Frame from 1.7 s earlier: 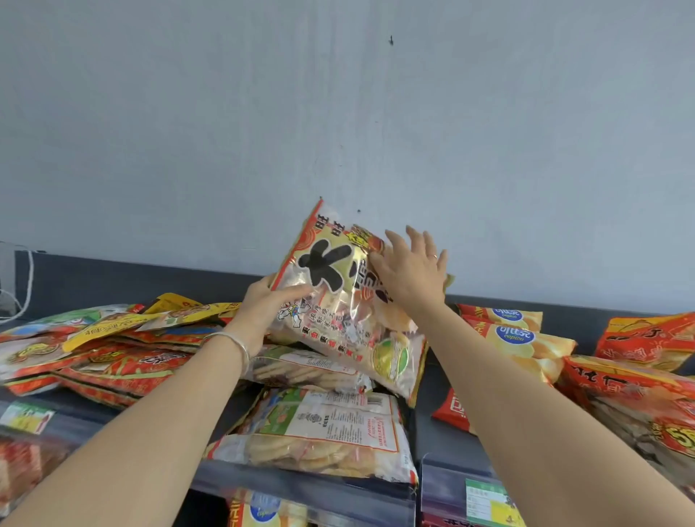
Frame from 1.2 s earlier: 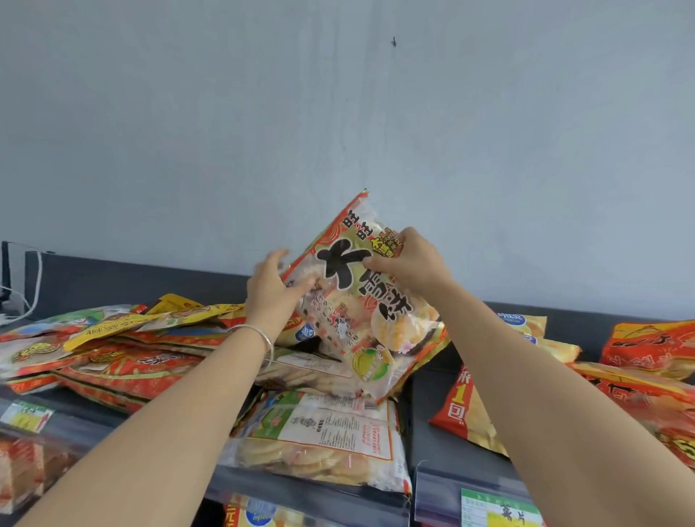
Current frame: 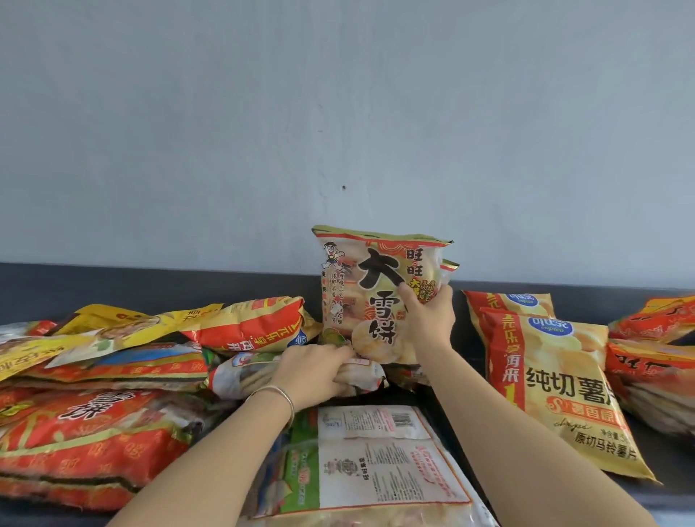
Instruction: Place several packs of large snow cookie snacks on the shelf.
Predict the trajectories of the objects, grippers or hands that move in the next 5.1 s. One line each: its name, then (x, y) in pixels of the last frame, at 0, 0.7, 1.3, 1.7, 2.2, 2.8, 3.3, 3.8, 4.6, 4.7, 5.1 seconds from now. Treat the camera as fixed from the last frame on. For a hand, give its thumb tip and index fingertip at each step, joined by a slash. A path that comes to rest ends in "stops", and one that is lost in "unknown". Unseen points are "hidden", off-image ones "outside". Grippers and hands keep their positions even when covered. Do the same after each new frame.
large snow cookie pack: (380, 293) (411, 267) (399, 294) (376, 385) (376, 385) (376, 385) hidden hidden hidden hidden hidden
large snow cookie pack: (295, 373) (328, 341) (324, 327) (328, 332) (355, 309) (351, 273) (375, 317) (369, 334) (371, 277) stops
large snow cookie pack: (364, 467) (364, 467) (364, 467) (364, 467) (364, 467) (364, 467) (364, 467) (364, 467) (346, 488) (350, 493) (361, 448)
left hand: (352, 373)/(354, 354) (333, 303)/(334, 276) (305, 276)/(294, 269) (322, 278)/(310, 270) (337, 285)/(317, 256) (345, 294)/(317, 282) (351, 333)/(314, 275) (348, 361)/(331, 295) (322, 417)/(322, 418) (319, 437)/(316, 435) (263, 346)/(285, 370)
right hand: (402, 283)/(425, 284) (434, 253)/(453, 257) (398, 279)/(436, 265) (350, 278)/(373, 239) (382, 266)/(400, 262) (407, 286)/(417, 300) (391, 317)/(437, 291) (385, 334)/(429, 297) (316, 460)/(322, 446) (308, 513)/(316, 452) (348, 449)/(343, 402)

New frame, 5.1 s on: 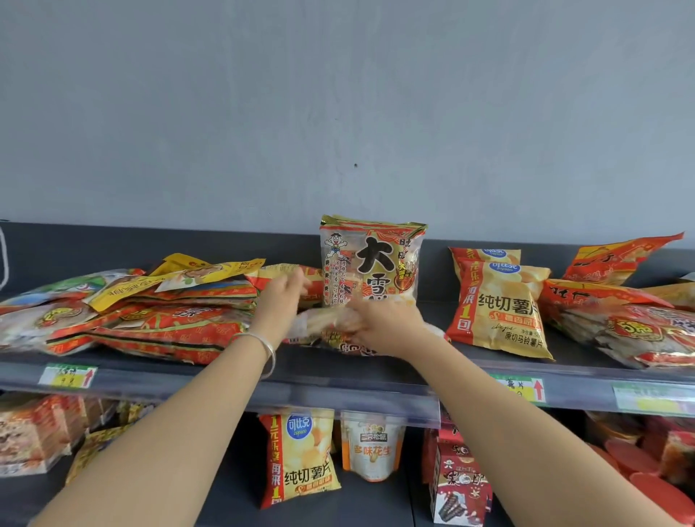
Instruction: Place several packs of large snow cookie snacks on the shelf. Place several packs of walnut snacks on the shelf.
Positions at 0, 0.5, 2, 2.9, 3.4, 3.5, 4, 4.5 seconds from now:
large snow cookie pack: (358, 329) (364, 271) (372, 313) stops
yellow walnut pouch: (208, 274) (208, 274) (208, 274) (208, 274) (213, 268) (216, 267) (224, 261) (213, 254)
left hand: (299, 266)/(312, 283) (332, 294)/(304, 284) (326, 276)/(338, 290) (268, 306)/(270, 295) (235, 278)/(240, 262) (236, 278)/(241, 261) (216, 264)/(216, 262) (165, 262)/(169, 263)
right hand: (351, 330)/(348, 307) (393, 261)/(402, 249) (398, 268)/(415, 286) (297, 289)/(301, 278) (259, 293)/(264, 269) (256, 288)/(258, 268) (245, 256)/(249, 262) (226, 251)/(223, 247)

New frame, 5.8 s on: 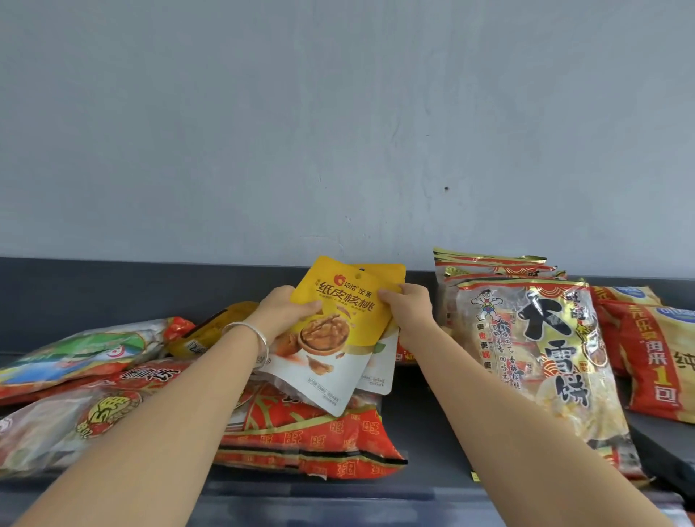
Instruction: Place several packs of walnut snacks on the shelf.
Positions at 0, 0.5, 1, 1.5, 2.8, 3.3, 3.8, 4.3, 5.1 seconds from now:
yellow walnut pouch: (326, 331) (454, 300) outside outside outside outside outside outside outside
yellow walnut pouch: (382, 331) (519, 291) outside outside outside outside outside hidden hidden
yellow and red potato chip bag: (665, 361) (665, 361) (665, 361) (665, 361) (665, 361) (665, 361) (665, 361) (665, 361) (647, 387)
yellow and red potato chip bag: (624, 296) (624, 296) (624, 296) (624, 296) (624, 296) (624, 296) (624, 296) (624, 296) (598, 294)
left hand: (323, 302)/(315, 307) (428, 264)/(431, 263) outside outside (688, 271)/(675, 270) outside/(670, 252) outside/(692, 268) (689, 284)/(674, 278) (669, 335)/(620, 305)
right hand: (377, 289)/(380, 290) (514, 236)/(506, 260) outside outside outside outside outside outside/(684, 285) (615, 316)/(598, 278)

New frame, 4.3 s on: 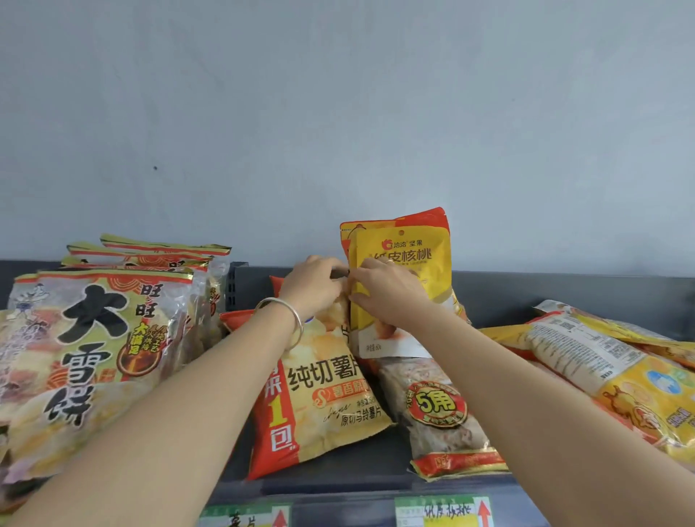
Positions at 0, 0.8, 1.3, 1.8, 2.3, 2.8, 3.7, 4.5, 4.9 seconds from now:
yellow and red potato chip bag: (315, 386) (293, 389) (299, 386) (291, 339) (276, 340) (266, 338) stops
yellow and red potato chip bag: (315, 304) (279, 287) (281, 289) (293, 301) (305, 314) (317, 326) stops
red Wangzai mini bun bag: (614, 375) (614, 375) (614, 375) (614, 375) (614, 375) (614, 375) (598, 385) (576, 283) (566, 279)
left hand: (344, 274)/(346, 268) (301, 331)/(295, 298) (295, 316)/(275, 321) (282, 269)/(283, 251) (299, 341)/(293, 281) (445, 335)/(440, 294) (639, 427)/(630, 381) (581, 267)/(574, 270) (557, 256)/(539, 247)
right hand: (350, 287)/(349, 276) (308, 310)/(297, 269) (285, 306)/(313, 322) (318, 288)/(329, 268) (310, 285)/(330, 268) (454, 293)/(450, 280) (665, 385)/(694, 396) outside/(688, 255) (604, 307)/(610, 291)

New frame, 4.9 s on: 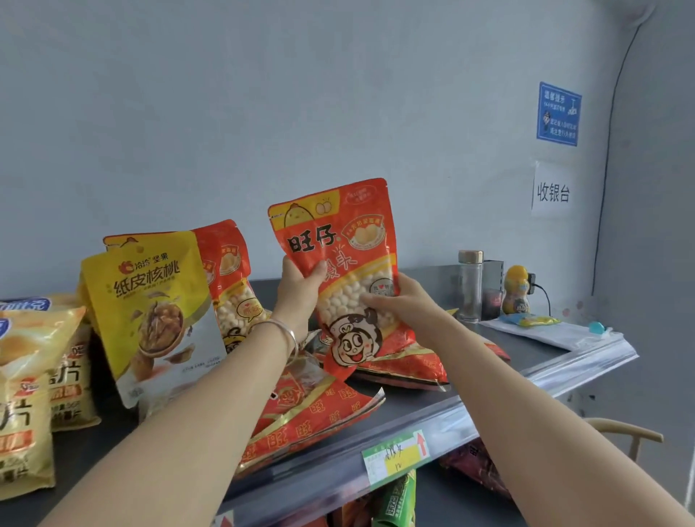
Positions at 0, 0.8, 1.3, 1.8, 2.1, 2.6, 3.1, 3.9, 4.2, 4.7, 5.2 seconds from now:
yellow walnut pouch: (154, 317) (154, 317) (154, 317) (154, 317) (154, 317) (154, 317) (154, 317) (93, 312) (69, 310) (215, 308) (233, 311)
red Wangzai mini bun bag: (342, 277) (294, 273) (334, 288) (335, 296) (339, 289) stops
yellow walnut pouch: hidden (286, 342) (314, 338) (309, 330) (320, 315) (308, 278) (227, 264) (126, 318) (165, 312) (148, 332) (167, 321)
red Wang Wang snow cookie pack: (277, 413) (277, 413) (277, 413) (277, 413) (277, 413) (277, 413) (277, 413) (234, 429) (267, 418) (306, 408) (318, 405)
left hand: (323, 258)/(312, 251) (311, 328)/(294, 329) (312, 350)/(309, 347) (295, 311)/(294, 312) (314, 285)/(311, 294) (277, 263)/(280, 219) (213, 288)/(170, 256) (178, 354)/(87, 303) (201, 349)/(125, 298) (178, 365)/(112, 321) (187, 358)/(162, 311)
right hand: (357, 299)/(365, 284) (309, 286)/(317, 277) (347, 291)/(354, 286) (357, 301)/(364, 288) (335, 313)/(319, 290) (318, 279)/(324, 293) (254, 279)/(248, 281) (216, 365)/(223, 380) (242, 364)/(253, 383) (275, 358)/(287, 370) (286, 361)/(294, 362)

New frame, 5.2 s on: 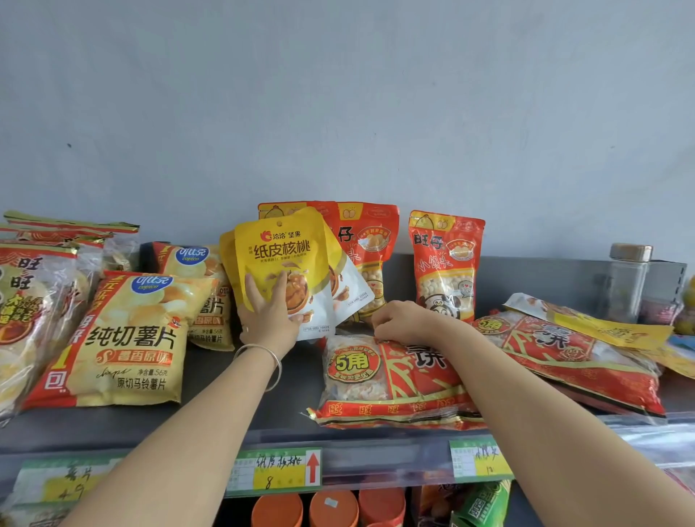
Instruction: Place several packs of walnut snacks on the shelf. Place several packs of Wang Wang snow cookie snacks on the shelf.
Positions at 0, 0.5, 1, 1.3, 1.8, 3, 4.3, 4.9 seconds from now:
yellow walnut pouch: (339, 277) (344, 273) (327, 258) (305, 228) (274, 238) hidden hidden hidden
yellow walnut pouch: (285, 277) (290, 272) (274, 280) (271, 275) (265, 307) (263, 308) (260, 360) (260, 360)
red Wang Wang snow cookie pack: (407, 380) (409, 375) (392, 372) (392, 372) (392, 372) (400, 376) (568, 487) outside
left hand: (298, 312)/(282, 269) (306, 303)/(277, 267) (293, 301)/(225, 286) (278, 277)/(226, 262) (289, 296)/(258, 261) (327, 312)/(324, 288) (415, 364)/(408, 389) (278, 349)/(263, 320)
right hand: (382, 333)/(389, 335) (381, 334)/(389, 336) (353, 285)/(355, 281) (342, 284)/(329, 279) (318, 319)/(321, 317) (412, 323)/(413, 318) (542, 311)/(533, 335) (452, 363)/(437, 372)

